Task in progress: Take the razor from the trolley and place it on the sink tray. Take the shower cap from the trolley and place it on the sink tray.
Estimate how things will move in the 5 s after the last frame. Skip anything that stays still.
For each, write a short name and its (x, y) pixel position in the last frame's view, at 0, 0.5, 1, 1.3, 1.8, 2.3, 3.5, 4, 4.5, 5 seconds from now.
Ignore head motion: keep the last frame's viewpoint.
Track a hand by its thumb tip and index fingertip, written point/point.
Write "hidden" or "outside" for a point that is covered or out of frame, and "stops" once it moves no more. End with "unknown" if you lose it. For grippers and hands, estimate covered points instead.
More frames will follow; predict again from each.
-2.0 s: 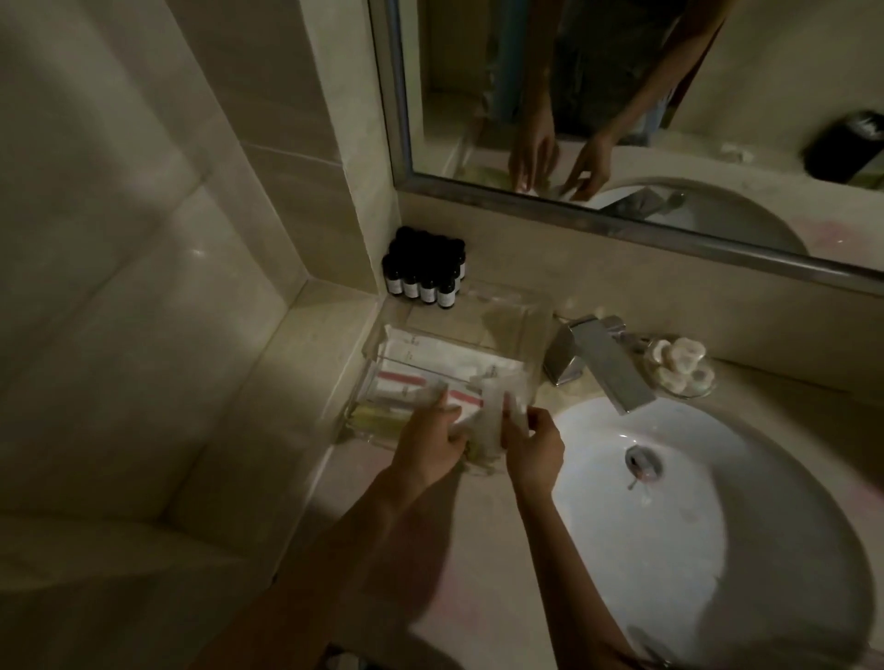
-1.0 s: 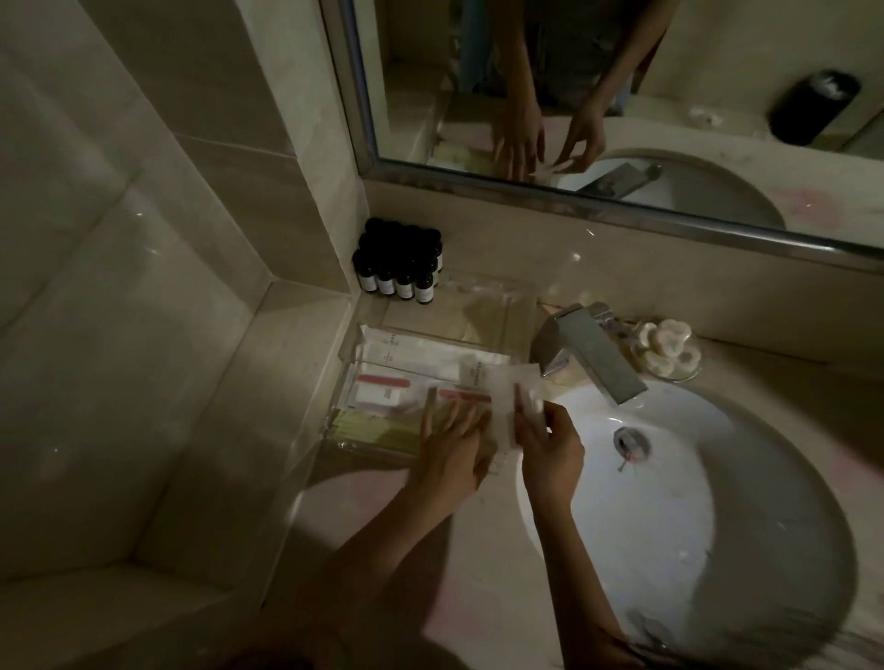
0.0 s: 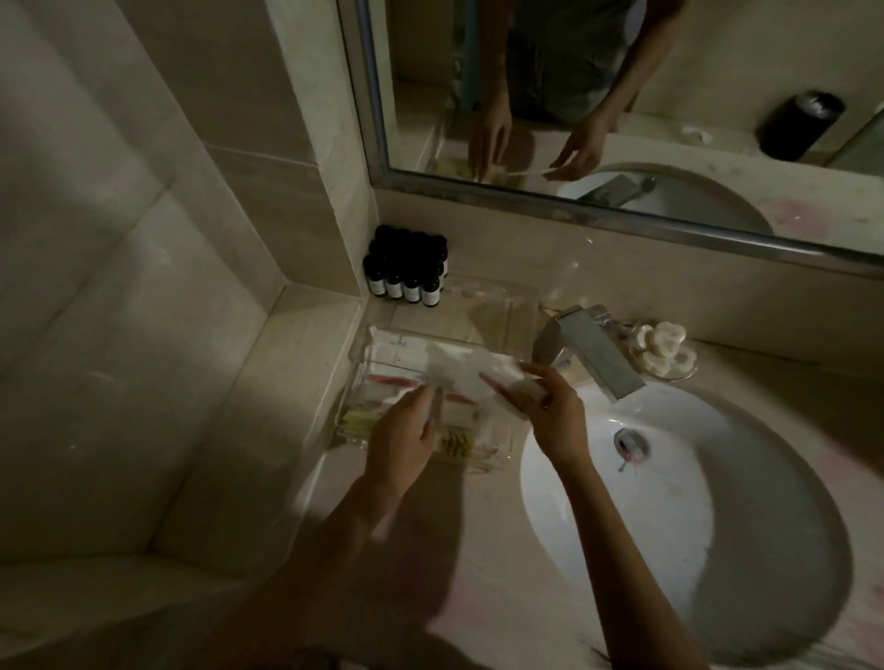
translucent packet with red nail file: (479, 378) (467, 403) (469, 402) (471, 403) (467, 400) (471, 400) (471, 400) hidden hidden hidden
left hand: (434, 415)/(433, 381) (462, 448)/(462, 407) (472, 446)/(466, 396) (471, 447)/(463, 399) (473, 448)/(464, 398) (466, 450)/(471, 431) outside unknown
right hand: (502, 387)/(520, 369) (477, 400)/(494, 382) (484, 402)/(498, 373) (490, 434)/(478, 411) (476, 436)/(469, 407) (488, 442)/(477, 412) (264, 669)/(233, 660) unknown

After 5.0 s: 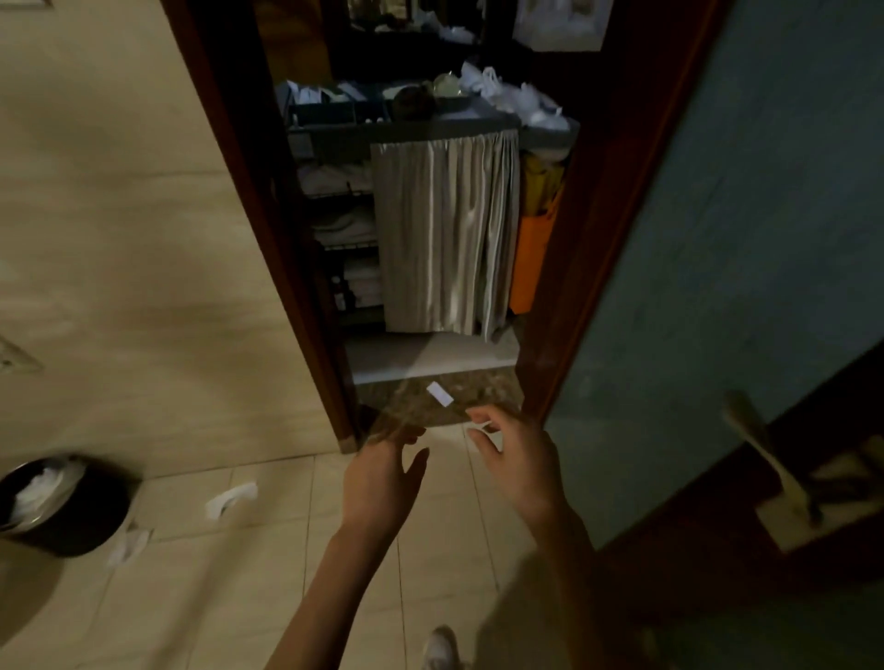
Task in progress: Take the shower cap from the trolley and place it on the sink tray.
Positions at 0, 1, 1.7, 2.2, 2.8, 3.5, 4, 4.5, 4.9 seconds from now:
razor in frosted packet: hidden (356, 92) (356, 92) (356, 92) (356, 92) (356, 99) (344, 70) (324, 79) (327, 82)
left hand: (424, 449)/(420, 431) (390, 208)/(391, 203) (390, 136)/(391, 127) (372, 114)/(373, 107) (351, 98)/(353, 91) (341, 95)/(341, 86) (348, 82)/(345, 74) (332, 88)/(329, 83) (333, 89)/(331, 89)
right hand: (471, 428)/(468, 408) (415, 192)/(419, 206) (404, 128)/(402, 127) (385, 112)/(381, 111) (362, 102)/(358, 100) (360, 101)/(363, 94) (342, 74)/(346, 69) (366, 94)/(371, 92) (359, 106)/(363, 109)

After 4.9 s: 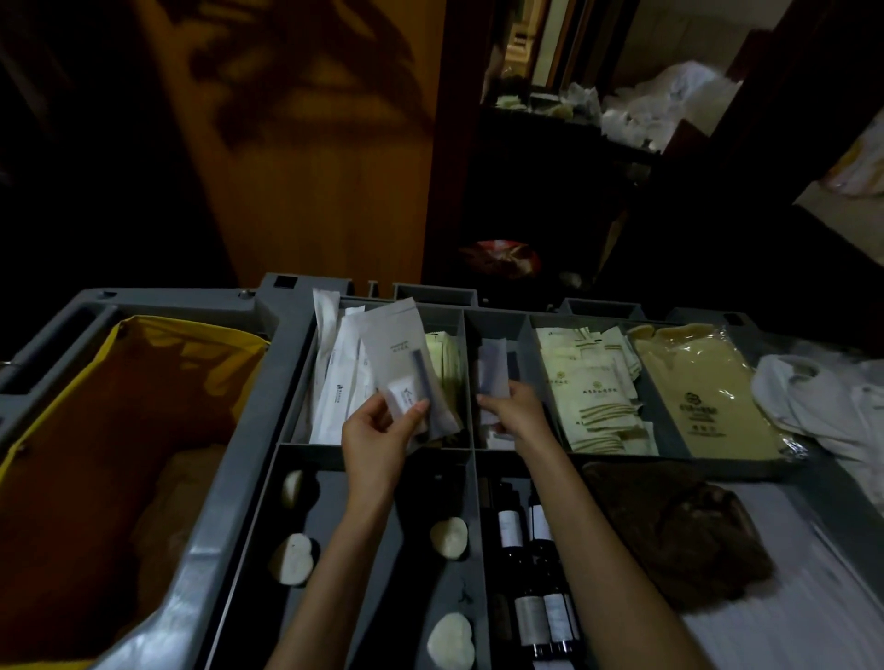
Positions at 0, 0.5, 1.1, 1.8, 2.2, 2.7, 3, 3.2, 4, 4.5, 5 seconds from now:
razor in frosted packet: (409, 370) (407, 364) (569, 430) outside hidden hidden hidden hidden hidden hidden hidden
razor in frosted packet: (495, 376) (532, 363) (632, 480) hidden hidden hidden hidden hidden hidden hidden hidden
left hand: (423, 404)/(416, 394) (419, 395)/(418, 399) (606, 508)/(585, 464) outside unknown
right hand: (479, 398)/(484, 393) (550, 343)/(551, 344) (640, 416)/(648, 402) outside unknown

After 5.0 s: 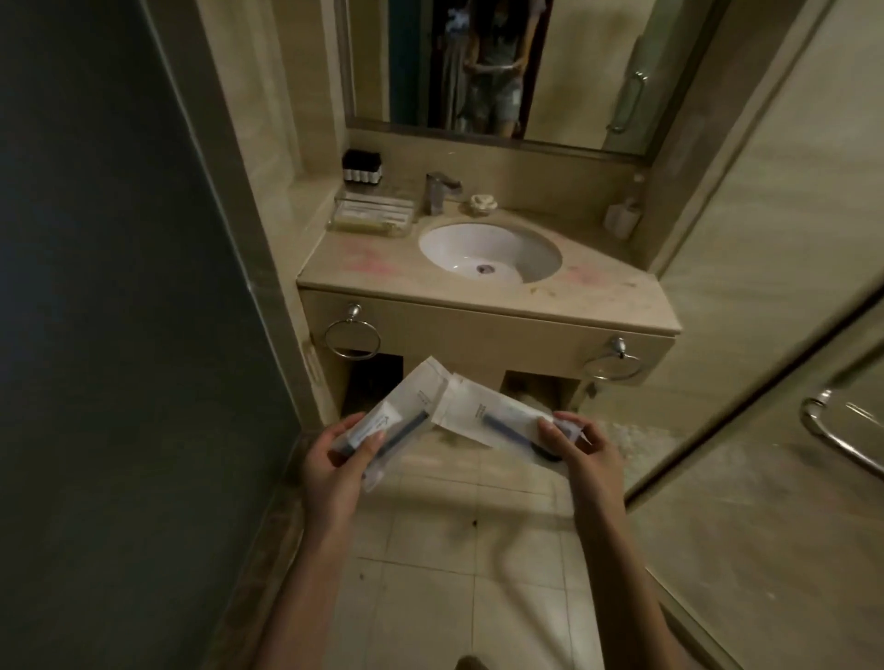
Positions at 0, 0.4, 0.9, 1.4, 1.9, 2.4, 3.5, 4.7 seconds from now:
razor in frosted packet: (394, 421) (369, 330) (355, 258) (366, 227) (368, 231) (380, 234) (386, 239) (360, 216)
razor in frosted packet: (506, 423) (443, 318) (386, 216) (367, 190) (367, 215) (385, 210) (389, 215) (395, 216)
left hand: (380, 434)/(365, 415) (359, 332)/(345, 320) (347, 246)/(330, 235) (353, 213)/(338, 194) (365, 214)/(348, 205) (372, 216)/(360, 209) (380, 218)/(368, 211) (348, 214)/(350, 202)
right hand: (539, 422)/(548, 415) (465, 311)/(472, 312) (406, 211)/(410, 215) (381, 187)/(381, 189) (377, 207)/(380, 213) (397, 205)/(397, 207) (398, 219)/(395, 214) (375, 211)/(372, 209)

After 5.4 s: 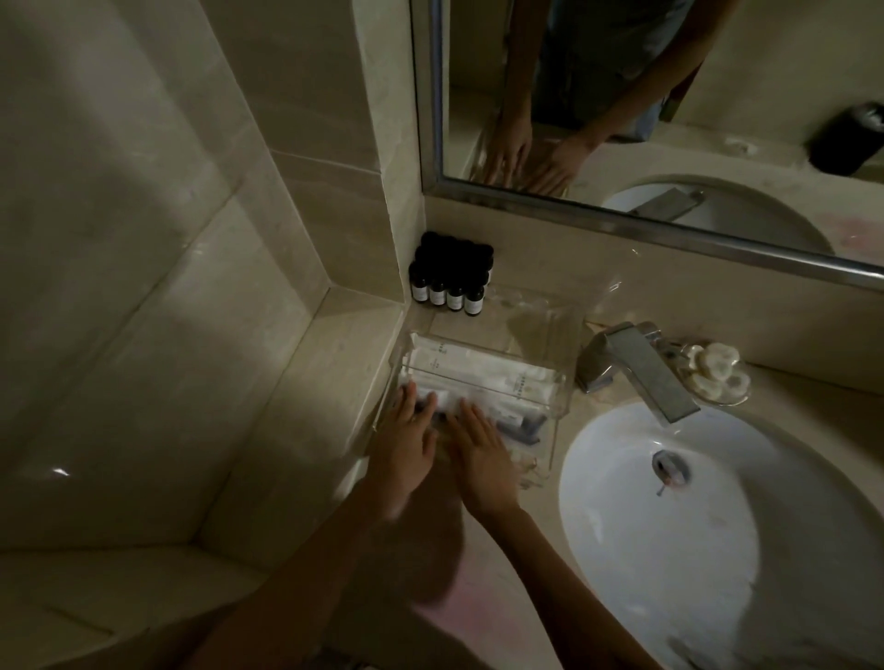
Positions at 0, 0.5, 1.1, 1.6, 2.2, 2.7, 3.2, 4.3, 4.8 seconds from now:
left hand: (435, 423)/(431, 384) (438, 433)/(420, 389) (455, 486)/(454, 468) (405, 574)/(398, 543) outside unknown
right hand: (446, 445)/(448, 417) (459, 437)/(463, 410) (518, 478)/(509, 459) (482, 543)/(470, 531) outside unknown

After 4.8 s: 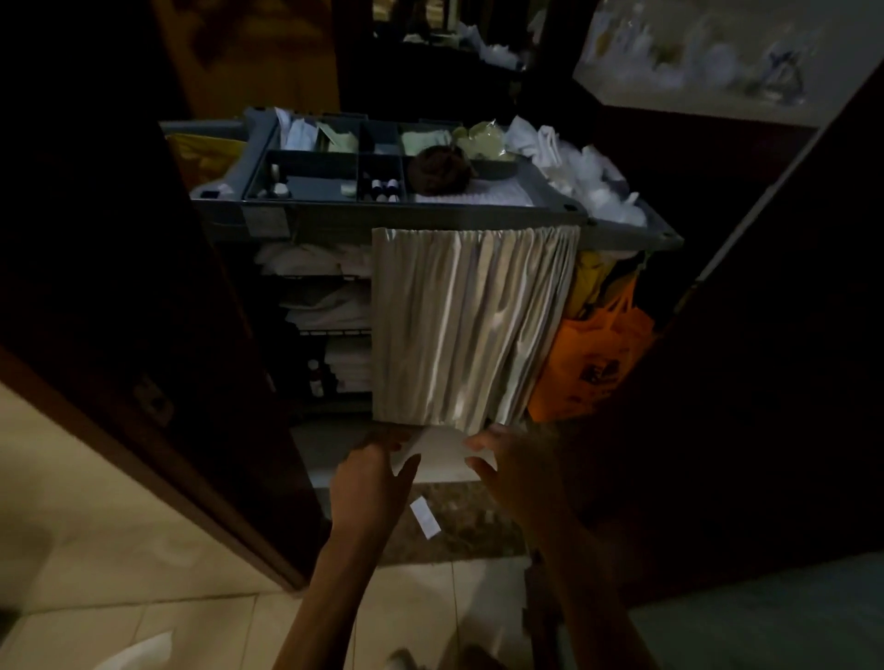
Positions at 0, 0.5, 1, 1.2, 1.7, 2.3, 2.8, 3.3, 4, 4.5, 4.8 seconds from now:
pale green shower cap sachet: hidden hidden (422, 134) (422, 134) (422, 134) (426, 146) (415, 134) (390, 136) stops
pale green shower cap sachet: hidden hidden hidden hidden hidden hidden hidden (417, 121) (429, 153) (428, 128) (410, 120)
left hand: (416, 452)/(405, 436) (382, 343)/(374, 335) (407, 206)/(406, 198) (396, 188)/(395, 181) (387, 140)/(389, 134) (384, 142)/(385, 135) (385, 131)/(383, 125) (391, 130)/(392, 130) (385, 131)/(386, 133) (374, 130)/(380, 134) (384, 131)/(386, 131)
right hand: (467, 461)/(468, 444) (411, 325)/(405, 318) (421, 203)/(416, 198) (410, 192)/(406, 189) (400, 150)/(397, 147) (417, 145)/(438, 132) (418, 130)/(418, 130) (397, 138)/(400, 134) (427, 151)/(445, 144) (430, 128)/(432, 132) (411, 124)/(412, 118)

